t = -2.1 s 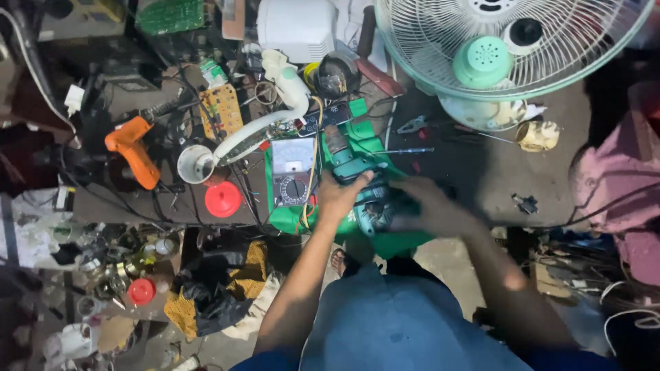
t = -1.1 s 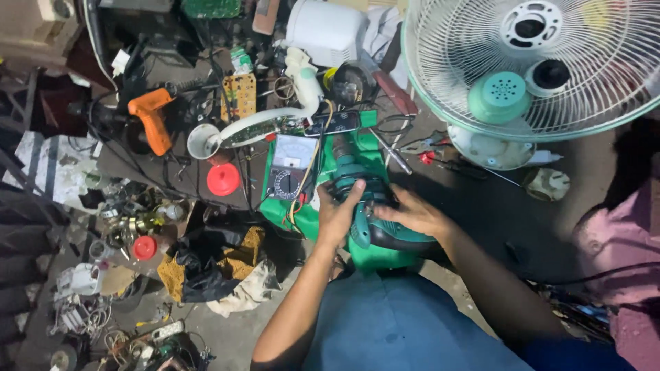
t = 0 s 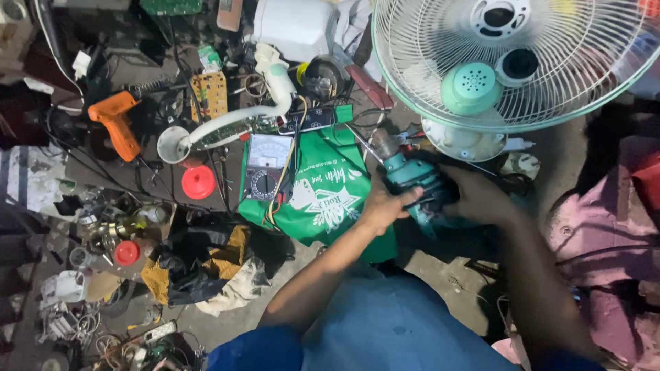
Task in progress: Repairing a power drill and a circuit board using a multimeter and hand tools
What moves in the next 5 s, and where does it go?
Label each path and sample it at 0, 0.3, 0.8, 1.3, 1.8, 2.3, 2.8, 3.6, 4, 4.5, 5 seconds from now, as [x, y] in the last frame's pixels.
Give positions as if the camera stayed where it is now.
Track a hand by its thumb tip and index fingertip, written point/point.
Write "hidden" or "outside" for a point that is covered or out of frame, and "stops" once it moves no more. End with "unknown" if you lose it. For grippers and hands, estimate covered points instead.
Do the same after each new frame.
teal power drill: [423, 191] [423, 176] [186, 185] stops
analog multimeter with leads: [267, 168] [267, 168] [267, 168] [279, 170] [296, 185] [300, 179] [368, 75] [377, 110] [333, 211] [326, 181] [383, 126]
left hand: [425, 188]/[386, 168] [417, 180]/[409, 184] [358, 205]/[349, 199] [274, 198]/[230, 176] [259, 197]/[242, 183] [249, 191]/[229, 177] [279, 232]/[287, 217] [229, 217]/[242, 211] [269, 185]/[262, 188] [276, 171]/[274, 178] [265, 192]/[275, 196]
right hand: [440, 214]/[439, 168] [437, 205]/[445, 161] [390, 214]/[377, 187] [267, 180]/[284, 167] [304, 163]/[319, 174] [281, 187]/[280, 164] [346, 79]/[337, 69] [366, 113]/[362, 110] [313, 219]/[318, 212] [310, 192]/[327, 180] [393, 125]/[385, 105]

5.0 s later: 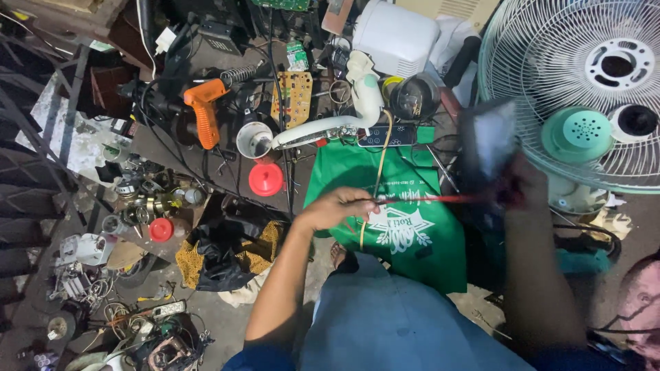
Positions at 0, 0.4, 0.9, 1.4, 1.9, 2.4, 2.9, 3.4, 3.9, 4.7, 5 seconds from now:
analog multimeter with leads: [487, 160] [425, 211] [430, 176] [428, 186] [415, 185] [438, 180] [442, 159] [443, 162] [431, 155] stops
black remote control: [387, 135] [387, 135] [387, 135] [387, 135] [387, 135] [387, 135] [387, 135] [381, 152] [350, 192] [302, 62] [288, 83]
left hand: [370, 206]/[375, 212] [400, 192]/[398, 188] [400, 195]/[403, 189] [411, 221]/[407, 194] [409, 192]/[402, 193] [422, 180]/[416, 184] [381, 159]/[367, 156] [368, 173]/[364, 174] [333, 196]/[328, 194] [304, 170]/[299, 166] [276, 161]/[274, 158]
right hand: [515, 165]/[504, 142] [425, 215]/[442, 215] [442, 174]/[442, 175] [452, 187]/[449, 182] [428, 201]/[453, 169] [433, 201]/[466, 148] [450, 171]/[473, 135] [423, 191]/[429, 158] [366, 212]/[364, 182] [340, 89]/[332, 80] [334, 102]/[331, 94]

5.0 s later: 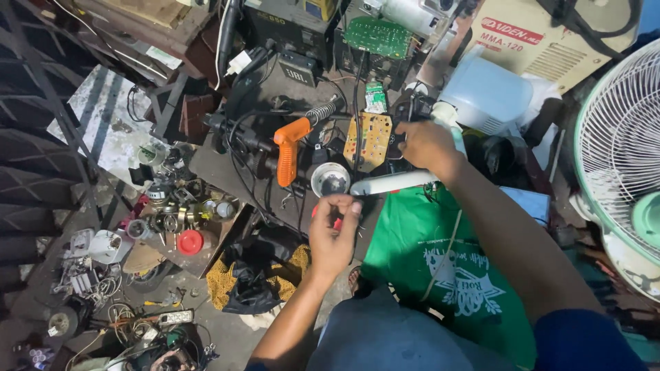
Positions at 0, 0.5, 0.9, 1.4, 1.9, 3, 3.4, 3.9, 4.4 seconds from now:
yellow circuit board with green underside: [367, 141] [363, 139] [390, 119] [460, 233] [392, 247] [397, 230] [406, 247] [403, 233] [406, 243]
beige lamp cord: [452, 239] [452, 239] [452, 239] [452, 239] [452, 239] [553, 252] [454, 211] stops
left hand: [356, 206]/[353, 201] [385, 265]/[382, 261] [385, 259]/[381, 254] [412, 290]/[399, 260] [364, 258]/[364, 251] [366, 248]/[366, 239] [368, 255]/[372, 252] [364, 265]/[366, 249] [387, 261]/[380, 253]
right hand: [405, 144]/[400, 135] [377, 141]/[380, 118] [397, 121]/[408, 100] [493, 234]/[488, 211] [427, 267]/[428, 249] [563, 248]/[568, 238] [462, 254]/[461, 254] [435, 230]/[435, 217] [445, 228]/[438, 220]

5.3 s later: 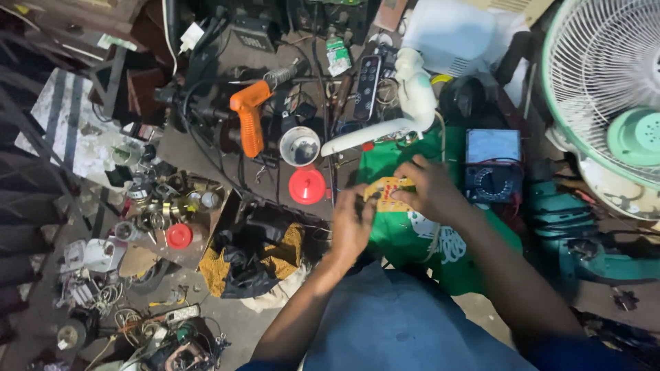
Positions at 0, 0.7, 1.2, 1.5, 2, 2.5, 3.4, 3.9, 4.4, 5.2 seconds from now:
yellow circuit board with green underside: [390, 194] [422, 186] [391, 174] [391, 174] [391, 174] [391, 174] [481, 155] [481, 148] stops
green circuit board: hidden hidden outside outside [380, 100] [372, 205] [385, 194] [373, 194] [377, 190] [386, 193]
left hand: [373, 202]/[366, 193] [402, 219]/[396, 206] [394, 222]/[387, 207] [384, 216]/[379, 203] [346, 207]/[350, 208] [344, 214]/[347, 214] [376, 212]/[356, 186] [325, 205]/[322, 194] [324, 198]/[319, 189] [328, 213]/[334, 208]
right hand: [396, 200]/[400, 178] [426, 186]/[433, 172] [362, 60]/[371, 35] outside [435, 114]/[438, 109] [412, 224]/[405, 216] [515, 160]/[536, 140] [374, 216]/[371, 177] [381, 199]/[378, 180] [408, 210]/[399, 201]

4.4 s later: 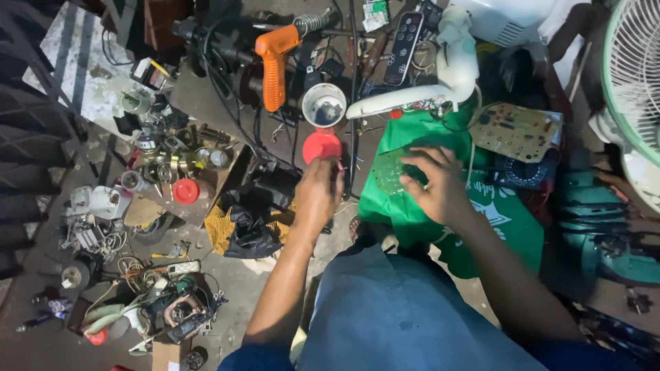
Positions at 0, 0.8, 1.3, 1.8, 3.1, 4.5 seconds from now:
green circuit board: [397, 170] [411, 172] stops
left hand: [341, 174]/[336, 165] [344, 190]/[351, 185] [294, 181]/[291, 181] [269, 140]/[251, 137] [221, 69]/[222, 72] [212, 67]/[204, 62]
right hand: [401, 180]/[400, 159] [428, 193]/[420, 183] [377, 203]/[368, 194] [301, 162]/[292, 151] [257, 4]/[261, 12] outside

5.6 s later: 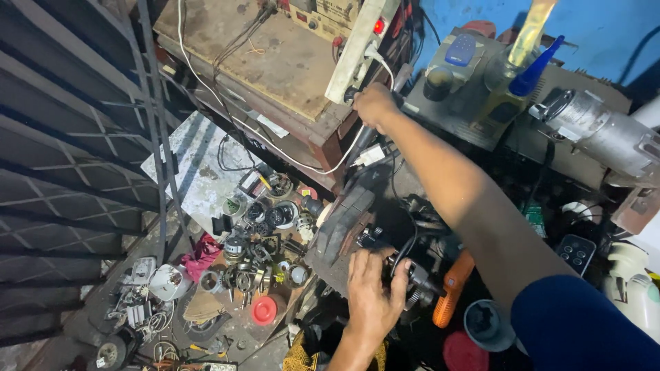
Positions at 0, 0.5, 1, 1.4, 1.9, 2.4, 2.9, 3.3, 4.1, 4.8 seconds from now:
green circuit board: outside outside outside outside outside outside outside outside [578, 370] outside
black power plug with cord: [352, 95] [364, 91] [379, 79] [379, 79] [379, 79] [379, 79] [379, 79] hidden hidden hidden
left hand: [405, 265]/[394, 254] [412, 266]/[400, 254] [466, 310]/[452, 300] [478, 305]/[460, 291] [484, 318]/[471, 303] [485, 323]/[468, 303] outside/[522, 352] outside outside outside
right hand: [357, 100]/[357, 112] [369, 99]/[378, 98] [487, 158]/[484, 140] outside/[644, 298] outside outside outside outside outside outside

